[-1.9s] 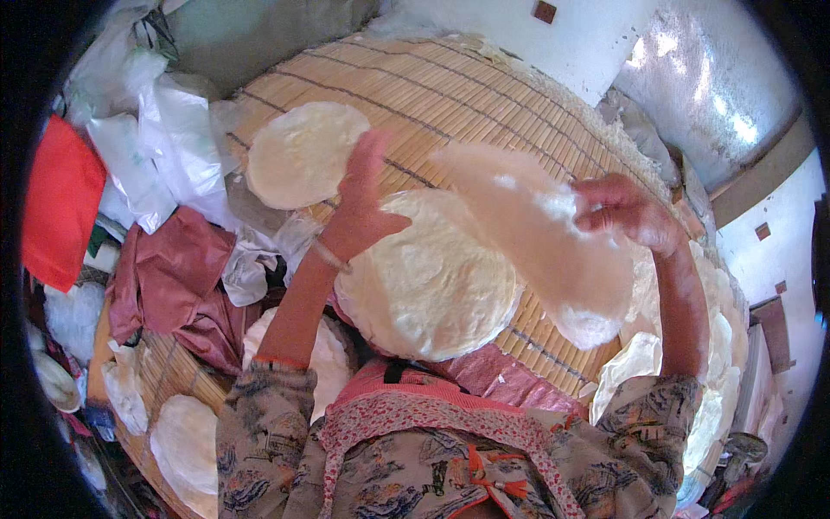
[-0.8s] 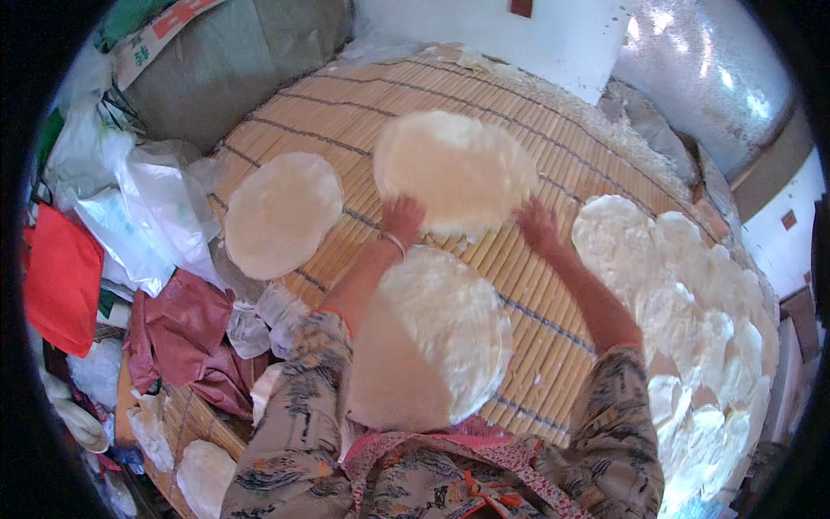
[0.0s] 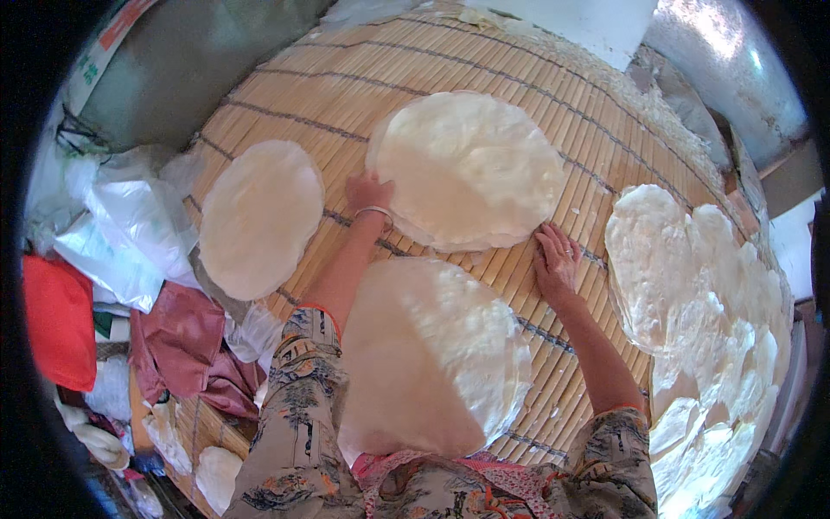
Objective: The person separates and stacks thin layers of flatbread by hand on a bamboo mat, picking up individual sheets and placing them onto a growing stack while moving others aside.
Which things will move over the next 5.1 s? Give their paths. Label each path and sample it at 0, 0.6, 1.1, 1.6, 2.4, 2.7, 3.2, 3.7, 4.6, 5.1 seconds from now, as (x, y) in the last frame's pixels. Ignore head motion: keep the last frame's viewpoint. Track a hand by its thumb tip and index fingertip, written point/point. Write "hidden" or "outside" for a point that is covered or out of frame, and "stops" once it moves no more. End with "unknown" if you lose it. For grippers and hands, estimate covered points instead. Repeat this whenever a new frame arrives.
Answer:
large stack of flatbread sheets: (432, 359) (432, 359) (432, 359) (432, 359) (399, 370) (380, 377) (369, 391) (357, 400) (392, 466) (432, 470)
left hand: (388, 183)/(375, 181) (355, 178)/(353, 186) (380, 191)/(377, 190) (295, 399)/(299, 397) (327, 426)/(328, 409) (323, 453)/(333, 429) (370, 470)/(347, 430) (363, 458)/(333, 421) (359, 477)/(346, 437) (393, 471)/(378, 437)
right hand: (540, 254)/(541, 236) (538, 252)/(539, 234) (537, 252)/(535, 230) (513, 317)/(515, 295) (516, 387)/(492, 377) (470, 412)/(454, 397) (432, 443)/(414, 415) (417, 445)/(400, 421) (446, 482)/(443, 478) (422, 463)/(440, 459)

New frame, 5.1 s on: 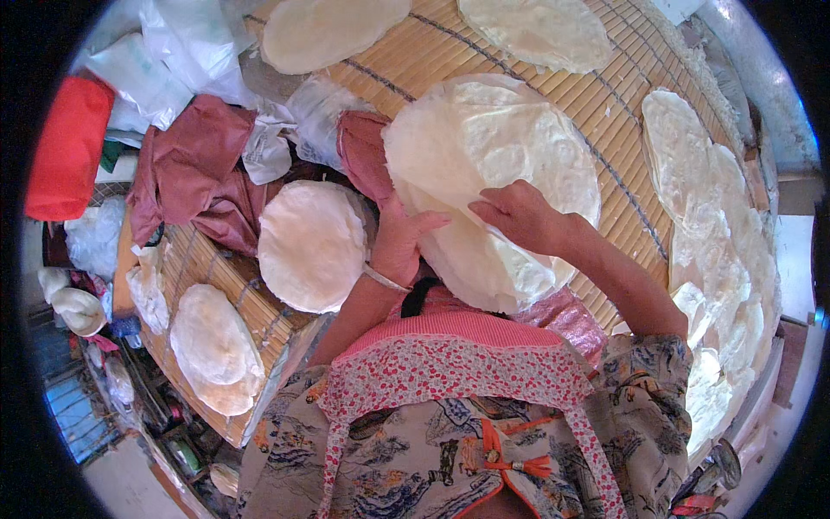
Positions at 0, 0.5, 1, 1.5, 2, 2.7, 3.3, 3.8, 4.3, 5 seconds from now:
thin round flatbread sheet: (447, 175) (681, 115) (495, 186) (469, 195) (471, 192) (472, 195) (470, 201) (507, 201) (540, 237) (556, 230)
left hand: (443, 217)/(430, 181) (414, 225)/(408, 200) (380, 204)/(375, 193) (399, 142)/(401, 150) (437, 123)/(445, 127) (419, 104)/(426, 115) (403, 115)/(411, 116) (437, 165)/(446, 169) (445, 223)/(474, 214) (436, 218)/(437, 225)
right hand: (479, 209)/(494, 215) (742, 97)/(740, 83) (513, 254)/(509, 247) (521, 274)/(523, 268) (522, 276)/(519, 264) (520, 280)/(520, 267) (527, 284)/(526, 273) (601, 271)/(598, 261) (652, 250)/(649, 235) (675, 232)/(666, 214)

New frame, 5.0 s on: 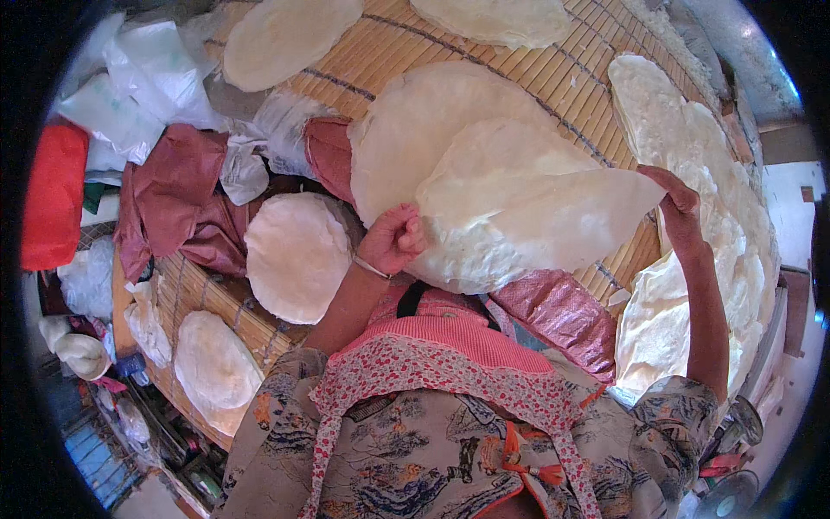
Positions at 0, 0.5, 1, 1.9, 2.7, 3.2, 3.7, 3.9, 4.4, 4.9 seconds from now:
large stack of flatbread sheets: (447, 143) (447, 143) (447, 143) (457, 170) (447, 178) (450, 179) (456, 178) (458, 178) (455, 180) (468, 172)
thin round flatbread sheet: (532, 205) (541, 185) (523, 114) (454, 167) (447, 178) (447, 180) (454, 168) (459, 169) (563, 75) (473, 168)
left hand: (410, 210)/(411, 217) (455, 219)/(451, 216) (353, 119)/(348, 120) (388, 196)/(391, 196) (365, 237)/(366, 235) (400, 255)/(400, 229) (405, 238)/(403, 216) (407, 237)/(402, 219) (399, 240)/(392, 226) (411, 206)/(415, 192)
right hand: (656, 192)/(645, 173) (657, 161)/(641, 141) (672, 83)/(657, 60) (415, 252)/(408, 200) (424, 225)/(420, 216) (422, 229)/(417, 219) (439, 245)/(431, 197) (448, 220)/(440, 193) (636, 33)/(627, 16) (425, 232)/(422, 212)

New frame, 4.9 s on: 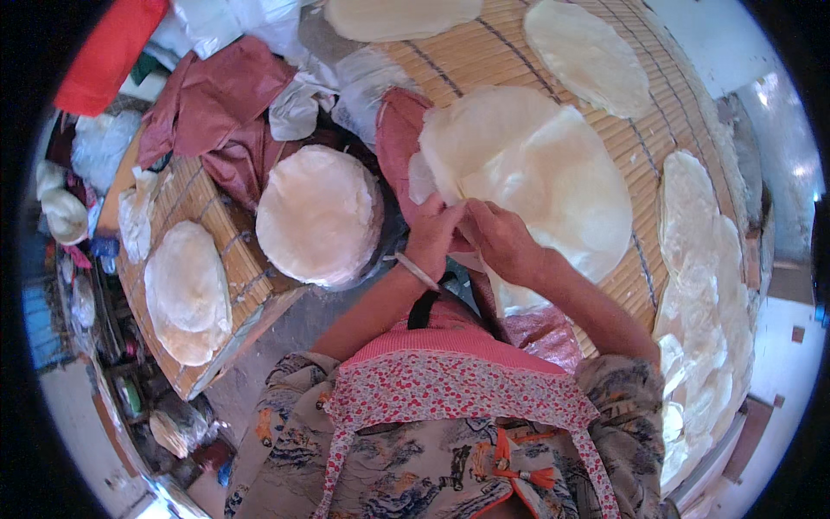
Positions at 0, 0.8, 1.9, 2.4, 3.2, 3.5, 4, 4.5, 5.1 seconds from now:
large stack of flatbread sheets: (521, 195) (511, 194) (509, 167) (506, 172) (320, 202) (257, 222) (324, 220) (320, 226) (316, 212)
thin round flatbread sheet: (532, 192) (513, 187) (509, 166) (507, 172) hidden hidden hidden hidden hidden
left hand: (463, 203)/(469, 193) (458, 207)/(466, 198) (436, 209)/(443, 195) (440, 208)/(430, 189) (278, 239)/(296, 235) (254, 266)/(271, 258) (286, 258)/(285, 258) (279, 271)/(273, 270) (259, 205)/(256, 204)
right hand: (468, 232)/(471, 213) (476, 228)/(477, 212) (500, 246)/(483, 220) (491, 272)/(496, 228) (298, 252)/(291, 240) (213, 200)/(216, 192) (375, 189)/(379, 188) (363, 197)/(369, 189) (487, 91)/(488, 65)

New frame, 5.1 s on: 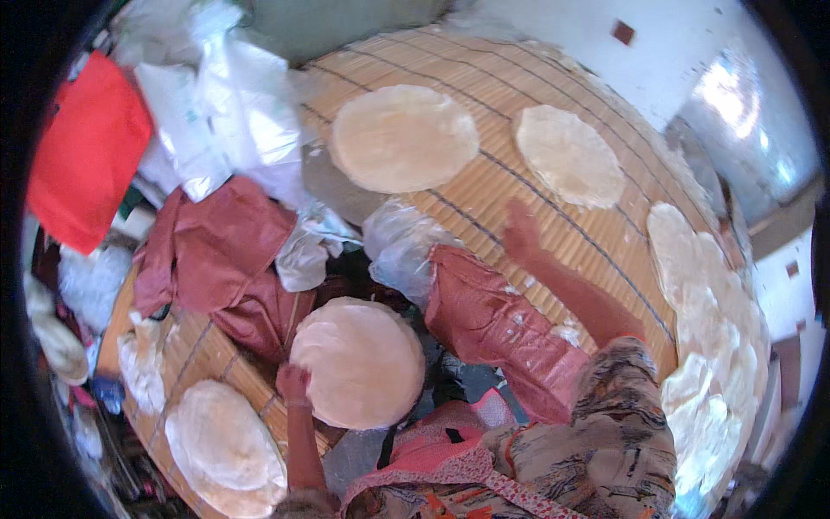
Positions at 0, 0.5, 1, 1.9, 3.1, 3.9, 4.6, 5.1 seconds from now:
thin round flatbread sheet: (569, 156) (569, 156) (569, 156) (565, 159) (580, 199) (615, 211) (465, 77) (446, 214)
small stack of flatbread sheets: (403, 138) (403, 138) (399, 141) (395, 156) (450, 212) (455, 218) (443, 214) (447, 220)
left hand: (299, 366)/(296, 366) (339, 203)/(332, 210) (352, 176)/(345, 175) (343, 195)/(342, 196) (438, 280)/(426, 261) (405, 249)/(405, 243) (370, 246)/(368, 247) (370, 246)/(375, 240)
right hand: (511, 229)/(507, 204) (516, 215)/(515, 193) (543, 198)/(547, 177) (561, 196)/(555, 179) (609, 202)/(610, 199) (643, 183)/(643, 168) (574, 101)/(558, 80) (530, 210)/(519, 209)

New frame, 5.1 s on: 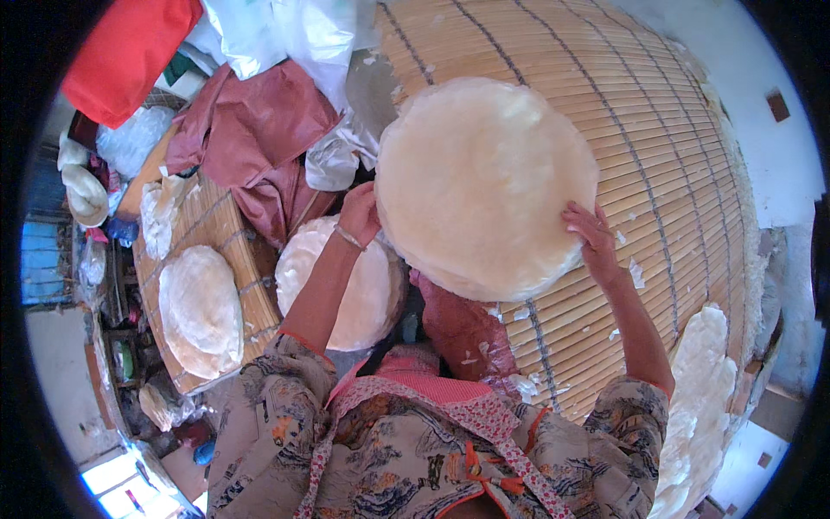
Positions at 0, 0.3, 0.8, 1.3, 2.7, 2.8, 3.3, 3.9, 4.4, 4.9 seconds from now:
small stack of flatbread sheets: (484, 195) (488, 194) (475, 198) (252, 288) (244, 417) (242, 420) (265, 370) (338, 281) stops
left hand: (384, 187)/(393, 182) (384, 171)/(404, 166) (392, 169)/(390, 143) (170, 271)/(169, 246) (192, 442)/(178, 424) (193, 443)/(178, 424) (189, 362)/(195, 354) (280, 285)/(274, 285) (307, 316)/(298, 314) (310, 314)/(299, 315)
right hand: (582, 234)/(569, 228) (587, 241)/(569, 230) (542, 295)/(555, 247) (380, 315)/(374, 298) (296, 382)/(294, 352) (295, 386)/(289, 364) (335, 363)/(329, 354) (390, 265)/(395, 257) (396, 264)/(398, 253) (317, 225)/(319, 215)

